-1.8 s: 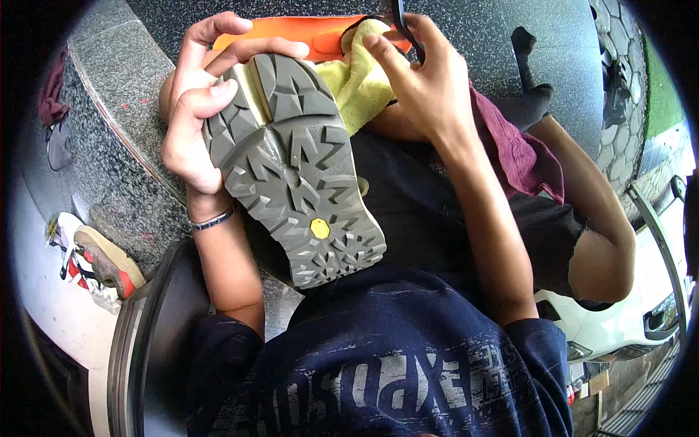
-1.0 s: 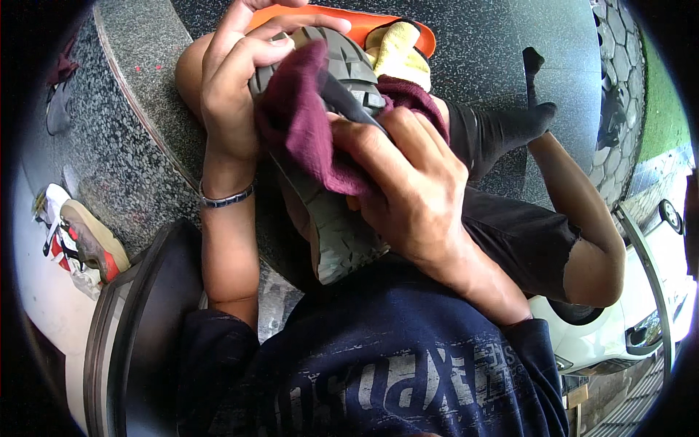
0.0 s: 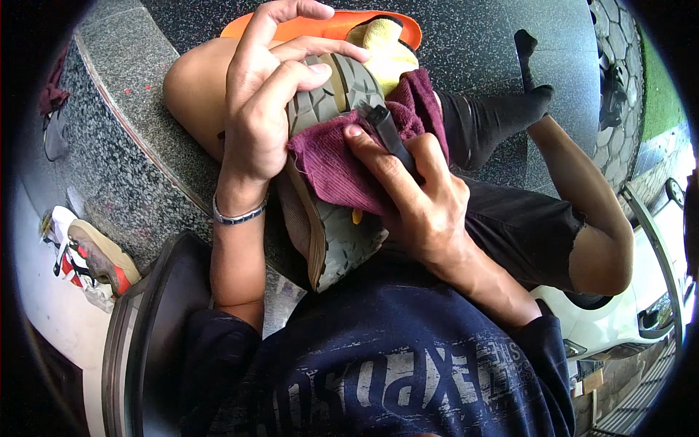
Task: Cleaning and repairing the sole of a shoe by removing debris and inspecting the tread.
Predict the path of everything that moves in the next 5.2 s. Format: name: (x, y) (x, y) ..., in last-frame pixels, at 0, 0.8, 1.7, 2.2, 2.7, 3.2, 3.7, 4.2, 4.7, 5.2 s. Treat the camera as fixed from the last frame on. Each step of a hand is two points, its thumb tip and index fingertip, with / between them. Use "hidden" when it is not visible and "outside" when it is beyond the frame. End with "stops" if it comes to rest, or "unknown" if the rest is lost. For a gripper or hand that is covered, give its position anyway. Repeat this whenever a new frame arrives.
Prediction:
brown hiking shoe with grey treaded sole: (333, 213) (326, 171) (318, 156) (336, 166) (345, 159) (340, 161) (337, 163) (326, 164) (326, 175) (332, 177)
small black cleaning brush: (395, 142) (449, 181) (493, 159) outside outside outside outside (470, 97) (400, 209) (413, 186)
maroon cloth: (355, 158) (415, 207) (446, 158) (458, 128) stops
left hand: (300, 64)/(316, 14) (289, 75)/(309, 9) (218, 51)/(248, 4) (277, 53)/(316, 27) (291, 49)/(329, 29) (282, 46)/(325, 24) (265, 49)/(312, 18) (243, 57)/(321, 23) (257, 72)/(330, 60) (251, 74)/(317, 60)
right hand: (373, 176)/(347, 138) (433, 233)/(416, 188) (470, 234)/(479, 180) outside outside outside outside (470, 86)/(471, 102) (401, 158)/(431, 187) (413, 149)/(437, 176)

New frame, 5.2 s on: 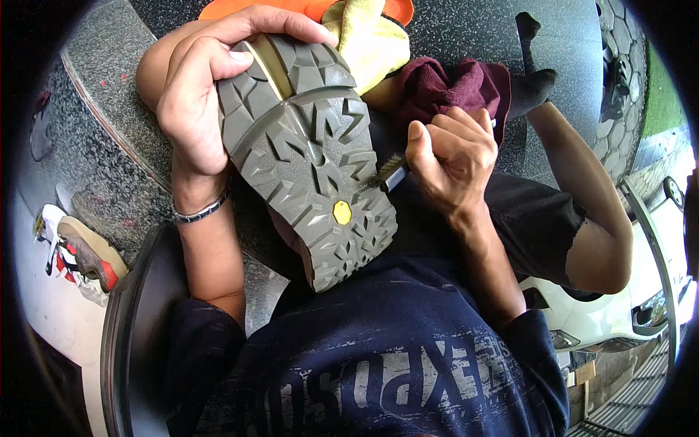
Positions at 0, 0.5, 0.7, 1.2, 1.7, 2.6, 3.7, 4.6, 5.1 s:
brown hiking shoe with grey treaded sole: (308, 160) (307, 161) (316, 152) (279, 167) (275, 150) (290, 154) (317, 149) (307, 134) (309, 131)
small black cleaning brush: (402, 169) (375, 198) (385, 186) (508, 97) (365, 164) (419, 104) (492, 82) (345, 159) (338, 147)
maroon cloth: (450, 91) (450, 91) (450, 91) (450, 91) (382, 202) (418, 130) (406, 59) stops
left hand: (215, 51)/(292, 32) (215, 53)/(298, 35) (226, 43)/(302, 25) (188, 92)/(276, 24) (180, 64)/(239, 11) (189, 58)/(264, 7) (292, 88)/outside (244, 43)/outside (239, 38)/outside
right hand: (402, 128)/(429, 158) (385, 139)/(416, 169) (394, 131)/(414, 159) (506, 99)/(490, 105) (349, 233)/(373, 170) (415, 133)/(431, 126) (490, 99)/(488, 78) (354, 100)/(386, 130) (349, 93)/(381, 132)

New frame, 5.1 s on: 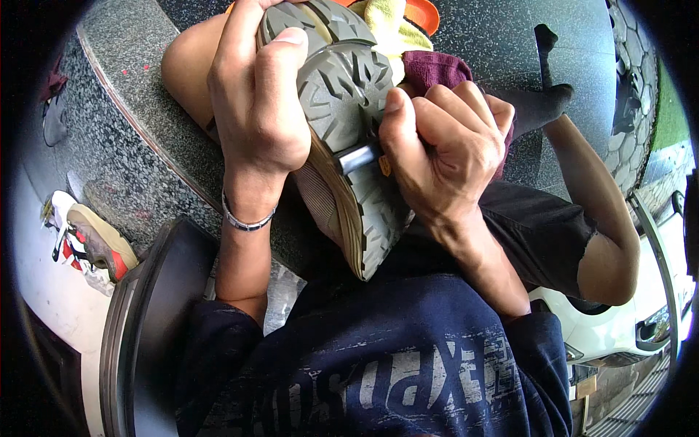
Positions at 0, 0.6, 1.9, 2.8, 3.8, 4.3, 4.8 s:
brown hiking shoe with grey treaded sole: (344, 137) (355, 142) (351, 124) (338, 103) (342, 155) (341, 147) (313, 150)
small black cleaning brush: (369, 154) (424, 145) (288, 215) (263, 196) (387, 136) (397, 109) (529, 43)
maroon cloth: (439, 72) (439, 72) (439, 72) (332, 149) (387, 150) (382, 154) (489, 108)
left hand: (282, 39)/outside (284, 38)/outside (302, 37)/(328, 9) (279, 28)/outside (285, 32)/outside (277, 33)/outside (185, 101)/outside
right hand: (383, 102)/(411, 141) (426, 158)/(448, 148) (308, 228)/(367, 205) (320, 201)/(313, 173) (406, 149)/(401, 136) (366, 150)/(414, 120) (520, 73)/(525, 48)

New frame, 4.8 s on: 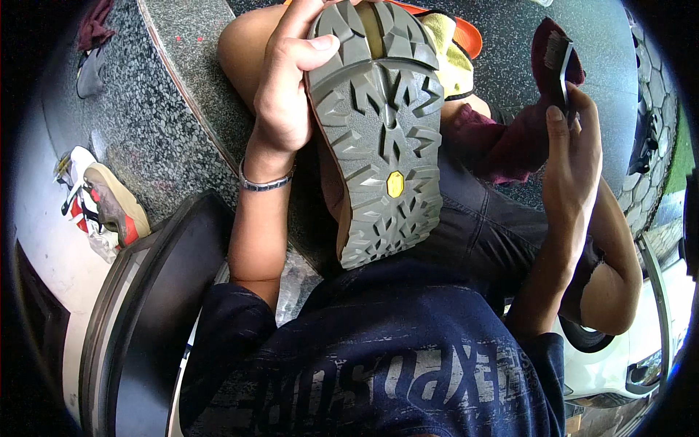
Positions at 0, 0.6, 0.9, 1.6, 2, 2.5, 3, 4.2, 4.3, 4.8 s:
brown hiking shoe with grey treaded sole: (379, 137) (385, 137) (385, 137) (398, 149) (402, 149) (398, 154) (399, 149) (390, 153) (378, 148) (386, 144)
small black cleaning brush: (561, 79) (540, 100) (532, 92) (455, 175) (446, 160) (413, 161) (524, 93) (492, 187) (436, 222) (522, 169)
maroon cloth: (522, 131) (515, 104) (526, 77) (526, 77) (526, 77) (526, 77) (526, 77) (468, 105) (450, 128) (486, 94)
left hand: (265, 65)/outside (334, 24)/outside (341, 28)/outside (388, 28)/(407, 21) (391, 36)/(420, 26) (314, 76)/(400, 36) (371, 35)/(410, 20) (370, 40)/(412, 24) (369, 33)/(411, 11) (331, 38)/(385, 8)
right hand: (551, 104)/(558, 82) (563, 116)/(547, 110) (552, 109)/(544, 109) (459, 129)/(489, 148) (455, 113)/(479, 133) (427, 119)/(452, 134) (511, 90)/(505, 94) (475, 173)/(473, 140) (442, 190)/(435, 159) (531, 163)/(527, 134)

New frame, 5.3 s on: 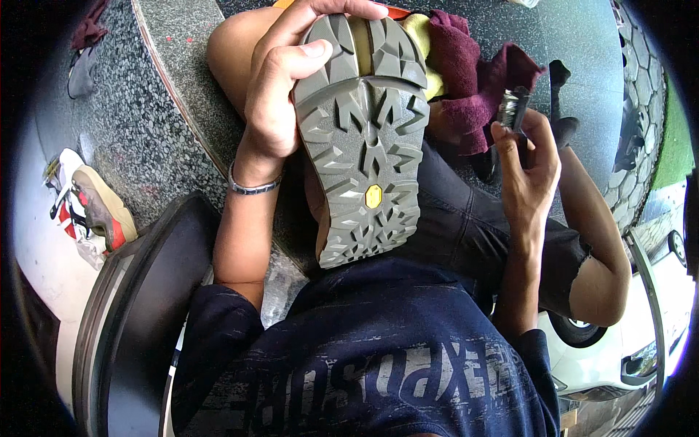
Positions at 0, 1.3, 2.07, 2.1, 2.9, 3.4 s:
brown hiking shoe with grey treaded sole: (364, 142) (344, 112) (335, 89) (329, 84) (372, 84) (378, 105)
small black cleaning brush: (513, 118) (461, 100) (474, 102) (468, 92) outside outside
left hand: (300, 41)/(361, 7) (217, 46)/outside (228, 37)/outside (231, 39)/outside (377, 51)/outside (359, 90)/outside
right hand: (499, 125)/(504, 111) (443, 103)/(414, 122) (395, 166)/(406, 101) (391, 156)/(407, 93) outside (527, 8)/outside

